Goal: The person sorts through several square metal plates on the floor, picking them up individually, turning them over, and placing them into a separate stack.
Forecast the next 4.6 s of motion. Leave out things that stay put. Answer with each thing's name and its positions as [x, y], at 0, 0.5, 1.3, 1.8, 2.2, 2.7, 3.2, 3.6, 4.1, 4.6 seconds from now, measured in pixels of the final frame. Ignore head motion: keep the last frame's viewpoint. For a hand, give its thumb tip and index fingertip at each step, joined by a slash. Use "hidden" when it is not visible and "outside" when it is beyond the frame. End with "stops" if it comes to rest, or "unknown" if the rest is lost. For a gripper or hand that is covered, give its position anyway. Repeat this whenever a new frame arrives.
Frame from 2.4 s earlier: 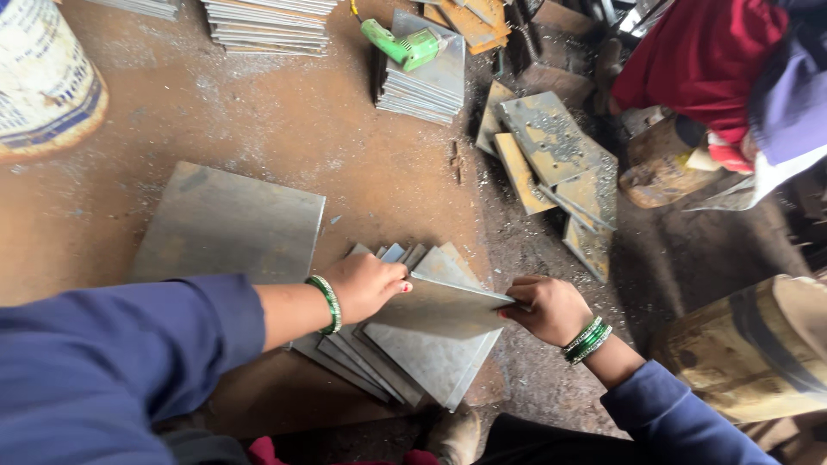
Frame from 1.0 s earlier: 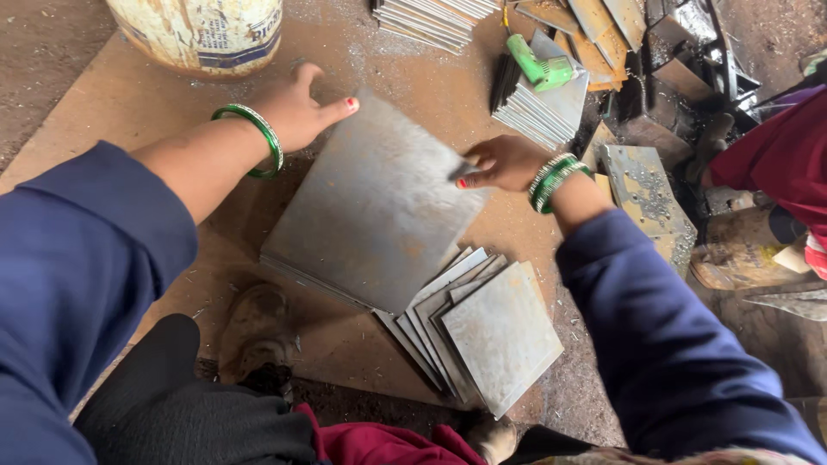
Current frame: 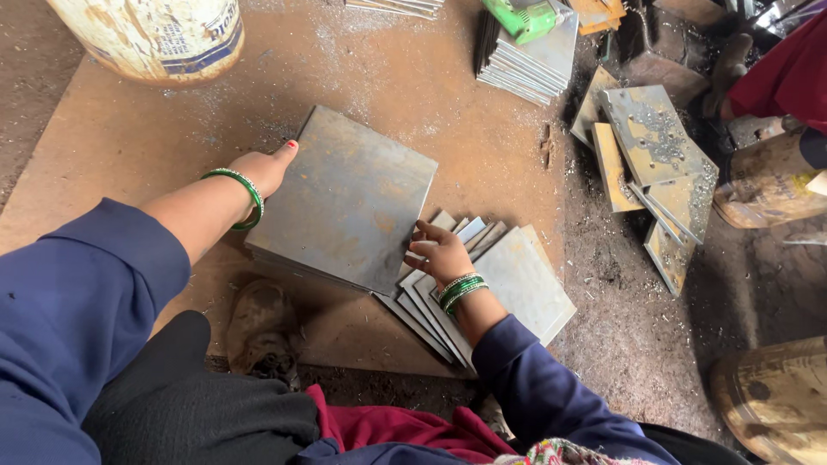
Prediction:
square gray metal plate with round spots: [519, 287] [519, 287] [519, 287] [519, 287] [519, 287] [519, 287] [519, 287] [513, 319] [560, 335] [618, 436]
left hand: [293, 143]/[272, 179] [285, 141]/[278, 167] [306, 175]/[268, 171] [341, 321]/[354, 268] [349, 331]/[331, 299] [352, 336]/[334, 306] [350, 333]/[339, 315] [337, 330]/[334, 313] [338, 325]/[339, 313] [417, 351]/[403, 323]
right hand: [413, 246]/[416, 225] [410, 251]/[408, 228] [451, 256]/[441, 227] [596, 355]/[586, 334] [550, 355]/[541, 338] [553, 294]/[546, 271] [499, 251]/[483, 247] [500, 253]/[485, 251] [553, 266]/[548, 269] [585, 340]/[590, 336]

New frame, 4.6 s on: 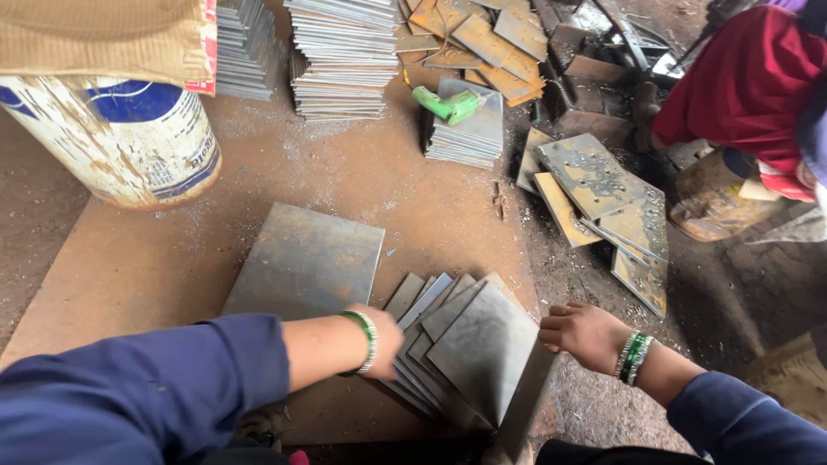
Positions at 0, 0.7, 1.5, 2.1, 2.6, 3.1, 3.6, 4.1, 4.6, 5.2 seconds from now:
square gray metal plate with round spots: [527, 394] hidden hidden [524, 410] [517, 403] [499, 397] [505, 399] [364, 261] [310, 216] [318, 211]
left hand: [389, 377]/[377, 356] [496, 386]/[496, 381] [492, 397]/[492, 395] [487, 406]/[484, 391] [485, 408]/[472, 396] [469, 392]/[454, 378] [468, 388]/[455, 365] [344, 270]/[339, 247] [287, 232]/[298, 223] [282, 208]/[282, 200]
right hand: [549, 347]/[553, 343] [510, 372]/[513, 369] [503, 384]/[483, 356] [588, 413]/[549, 358] [558, 396]/[540, 367] [541, 398]/[550, 385] [546, 394]/[572, 377] [445, 266]/[476, 241] [368, 215]/[378, 200] [361, 187]/[372, 183]

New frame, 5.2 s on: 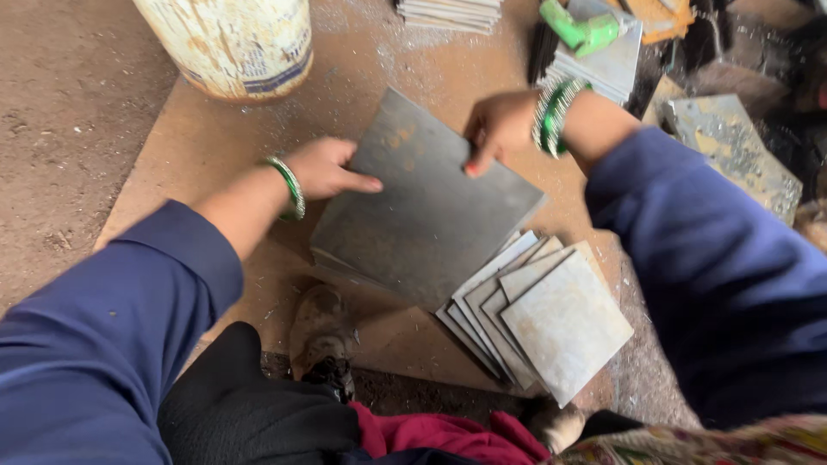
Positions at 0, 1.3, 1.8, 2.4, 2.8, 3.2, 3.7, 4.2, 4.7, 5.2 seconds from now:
square gray metal plate with round spots: [424, 207] [399, 211] [401, 212] [410, 204] [418, 209] [409, 213] stops
left hand: [375, 189]/[372, 172] [347, 202]/[310, 190] [352, 185]/[317, 207] [365, 220]/[328, 182] [406, 216]/[387, 161] [450, 188]/[432, 142] [461, 166]/[435, 155] [464, 171]/[430, 155] [448, 175]/[431, 141] [376, 282]/[406, 204]
right hand: [473, 173]/[483, 163] [458, 232]/[481, 224] [449, 225]/[459, 201] [405, 297]/[441, 224] [412, 299]/[408, 248] [416, 302]/[418, 240] [411, 306]/[412, 249] [414, 305]/[414, 246] [411, 304]/[414, 237] [576, 228]/[603, 198]

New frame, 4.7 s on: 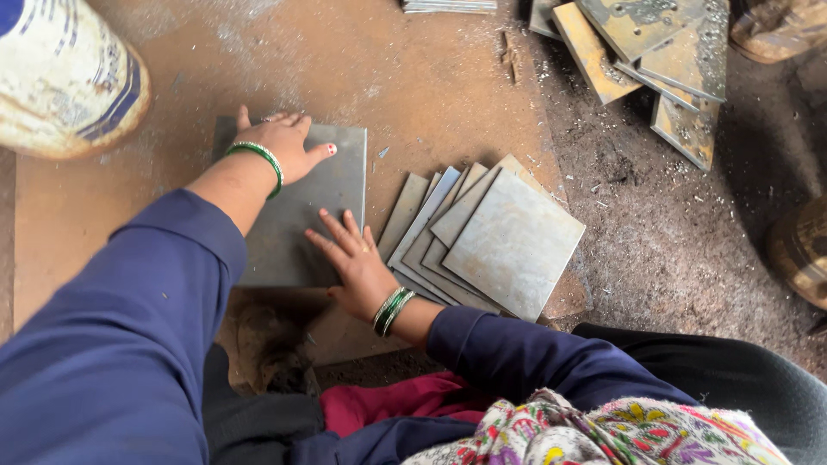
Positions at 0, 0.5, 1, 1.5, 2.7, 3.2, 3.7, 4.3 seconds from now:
square gray metal plate: [513, 243] [513, 243] [513, 243] [513, 243] [515, 250] [519, 242] [513, 241] [494, 213]
left hand: [330, 146]/[305, 113] [283, 287]/[287, 194] [342, 304]/[371, 241] [332, 302]/[345, 258] [283, 394]/[291, 365] [193, 318]/[179, 316] unknown
right hand: [331, 295]/[304, 228] [485, 160]/[504, 119] [447, 233]/[449, 202] [446, 237]/[442, 214] [533, 243]/[552, 235] [519, 250]/[536, 243] [563, 235]/[580, 233] [533, 173]/[541, 178]

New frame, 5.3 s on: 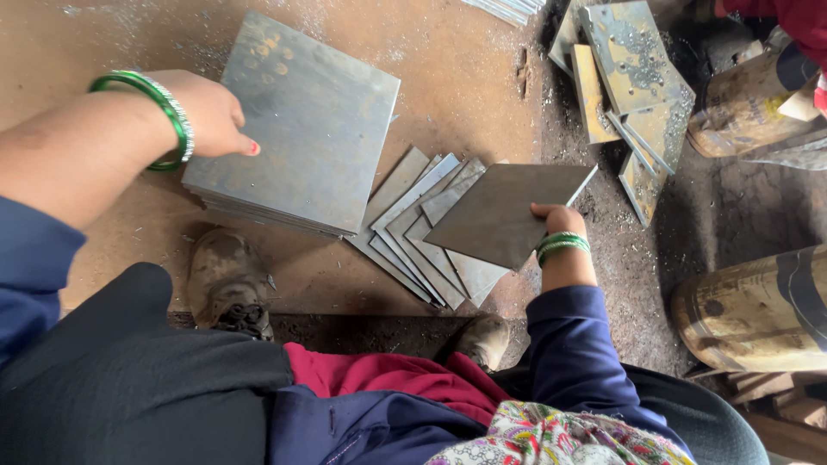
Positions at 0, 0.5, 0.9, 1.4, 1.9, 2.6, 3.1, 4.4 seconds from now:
square gray metal plate: [507, 213] [516, 209] [462, 155] [318, 190] [326, 186] [325, 183] [302, 129] [304, 118]
left hand: [250, 150]/[232, 120] [325, 149]/[305, 139] [384, 93]/[359, 122] [252, 149]/[233, 166] [265, 147]/[252, 159] [258, 147]/[256, 162] [229, 88]/[202, 98] [231, 78]/[206, 111]
right hand: [533, 201]/[535, 205] [547, 198]/[552, 188] [521, 161]/[526, 128] [397, 181]/[387, 184] [405, 190]/[392, 203] [419, 211]/[418, 210] [410, 153]/[409, 159] [379, 214]/[377, 225]

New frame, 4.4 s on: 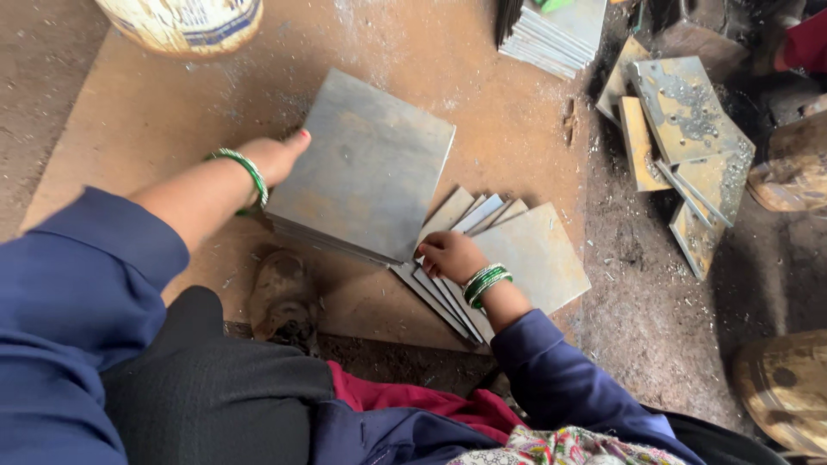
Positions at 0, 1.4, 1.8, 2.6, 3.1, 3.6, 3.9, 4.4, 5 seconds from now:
square metal plate with rusty edge: [534, 262] [534, 262] [534, 262] [524, 264] [520, 263] [523, 266] [538, 256] [549, 224] [546, 231]
left hand: [305, 134]/[283, 160] [335, 184]/[294, 177] [355, 257]/[358, 200] [338, 261]/[344, 205] [331, 257]/[334, 200] [337, 257]/[339, 201] stops
right hand: [423, 247]/[421, 258] [414, 251]/[417, 262] [469, 232]/[465, 239] [556, 295]/[553, 298] [553, 296]/[551, 300] [560, 288]/[558, 293] [580, 264]/[579, 269] [567, 217]/[571, 221] [567, 225]/[570, 229]

